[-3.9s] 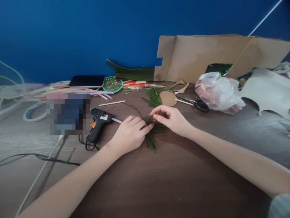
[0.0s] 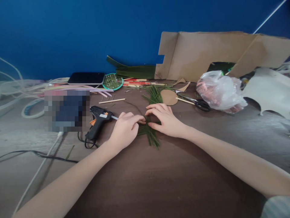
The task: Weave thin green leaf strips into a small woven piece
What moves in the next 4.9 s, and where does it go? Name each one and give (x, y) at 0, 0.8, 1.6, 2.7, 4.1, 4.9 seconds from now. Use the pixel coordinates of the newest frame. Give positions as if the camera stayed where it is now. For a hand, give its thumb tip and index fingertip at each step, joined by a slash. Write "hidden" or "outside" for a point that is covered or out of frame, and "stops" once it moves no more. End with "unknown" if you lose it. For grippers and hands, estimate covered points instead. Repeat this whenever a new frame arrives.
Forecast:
left hand: (134, 122)/(144, 122) (133, 122)/(145, 123) (135, 123)/(145, 124) (136, 124)/(146, 124) (144, 126)/(145, 121) (143, 126)/(145, 122)
right hand: (150, 123)/(147, 117) (151, 121)/(147, 119) (150, 121)/(149, 120) (149, 124)/(151, 118) (153, 121)/(152, 122) (151, 123)/(151, 123)

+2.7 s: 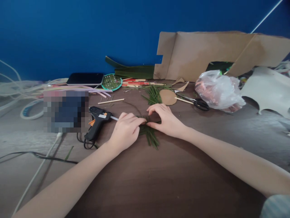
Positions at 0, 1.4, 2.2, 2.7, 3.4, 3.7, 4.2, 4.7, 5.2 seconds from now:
left hand: (135, 124)/(145, 124) (143, 126)/(145, 121) (142, 126)/(144, 122) (141, 124)/(147, 123) (142, 125)/(147, 124) (142, 125)/(147, 124) (143, 126)/(152, 123) (142, 126)/(152, 120) (140, 125)/(147, 122)
right hand: (148, 123)/(150, 118) (152, 121)/(151, 122) (150, 123)/(150, 123) (153, 118)/(153, 119) (155, 114)/(155, 119) (157, 112)/(155, 117) (155, 112)/(152, 120) (152, 117)/(144, 120) (153, 118)/(151, 117)

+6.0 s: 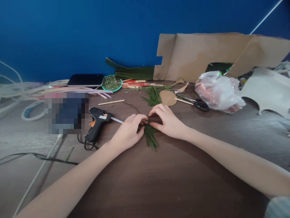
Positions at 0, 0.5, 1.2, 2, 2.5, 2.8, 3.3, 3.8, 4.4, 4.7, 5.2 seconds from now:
right hand: (151, 123)/(151, 118) (152, 124)/(151, 120) (151, 125)/(150, 118) (160, 122)/(153, 124) (160, 120)/(152, 121) (157, 120)/(154, 123) (150, 128)/(151, 124) stops

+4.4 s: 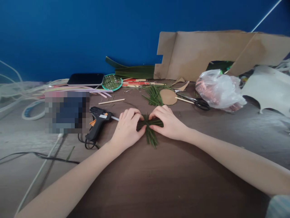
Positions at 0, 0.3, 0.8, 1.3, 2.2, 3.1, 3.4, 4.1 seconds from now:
left hand: (143, 124)/(142, 121) (143, 125)/(141, 122) (143, 125)/(142, 122) (143, 124)/(141, 122) (142, 125)/(148, 128) (143, 126)/(142, 123) (142, 125)/(142, 123) (149, 131)/(153, 127)
right hand: (151, 126)/(151, 122) (151, 126)/(151, 123) (151, 126)/(150, 122) (151, 126)/(149, 122) (162, 119)/(155, 116) (152, 127)/(152, 123) (154, 125)/(153, 122) (168, 113)/(161, 109)

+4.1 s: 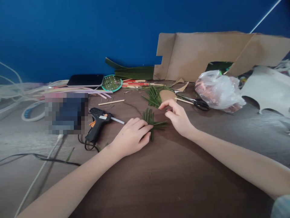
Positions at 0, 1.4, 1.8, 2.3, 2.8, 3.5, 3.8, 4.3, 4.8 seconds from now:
thin green leaf strip: hidden hidden hidden hidden hidden (154, 102) (154, 104) (153, 105) (153, 107)
left hand: (149, 132)/(153, 128) (144, 128)/(143, 122) (144, 128)/(143, 122) (147, 131)/(152, 130) (145, 131)/(152, 131) (146, 130)/(152, 130) (146, 130)/(151, 130) (145, 129)/(151, 129) (138, 120)/(143, 118)
right hand: (167, 114)/(160, 110) (150, 125)/(152, 122) (150, 125)/(152, 122) (163, 106)/(160, 104) (161, 109)/(154, 104) (163, 104)/(159, 102) (164, 103)/(164, 101) stops

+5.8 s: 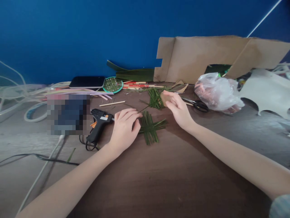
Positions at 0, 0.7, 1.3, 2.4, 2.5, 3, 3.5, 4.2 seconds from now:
thin green leaf strip: (145, 108) (146, 117) (148, 110) (148, 118) (148, 118) (147, 118) (148, 121) (149, 122)
left hand: (137, 120)/(143, 118) (138, 123)/(141, 126) (145, 128)/(140, 117) (145, 128)/(143, 118) (145, 128)/(143, 115) (145, 128)/(142, 117) (145, 128)/(143, 120) (144, 128)/(146, 124)
right hand: (166, 103)/(164, 95) (153, 117)/(154, 119) (157, 111)/(157, 114) (152, 119)/(155, 121) (152, 119)/(155, 121) (151, 118)/(155, 119) (151, 122)/(154, 122) (152, 123)/(154, 123)

